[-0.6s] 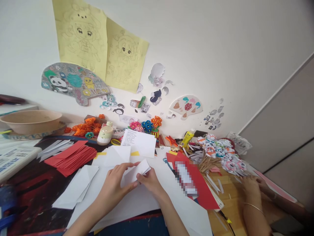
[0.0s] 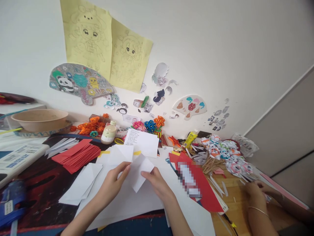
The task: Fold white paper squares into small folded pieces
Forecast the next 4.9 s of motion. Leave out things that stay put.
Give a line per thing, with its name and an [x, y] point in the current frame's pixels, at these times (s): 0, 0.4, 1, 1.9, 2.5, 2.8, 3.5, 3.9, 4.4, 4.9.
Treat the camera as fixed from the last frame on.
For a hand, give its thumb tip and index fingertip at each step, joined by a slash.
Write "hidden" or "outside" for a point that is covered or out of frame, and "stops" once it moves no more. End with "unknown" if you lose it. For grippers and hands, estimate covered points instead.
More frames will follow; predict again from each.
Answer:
folded white paper: [140, 172] [139, 176] [138, 168] [132, 176] [132, 189] [132, 187] [135, 186] [134, 194] [136, 196] [124, 175]
left hand: [131, 168]/[135, 165] [128, 166]/[130, 164] [133, 174]/[137, 162] [128, 170]/[129, 173] [133, 177]/[133, 182] [133, 175]/[133, 180] [134, 177]/[133, 182] [133, 178]/[129, 183] [135, 178]/[131, 184] [120, 163]/[118, 166]
right hand: [143, 171]/[142, 165] [143, 173]/[143, 166] [139, 173]/[137, 168] [139, 177]/[139, 167] [138, 177]/[138, 167] [139, 176]/[140, 168] [140, 174]/[141, 178] [136, 187]/[135, 188] [137, 185]/[135, 187] [143, 181]/[142, 185]

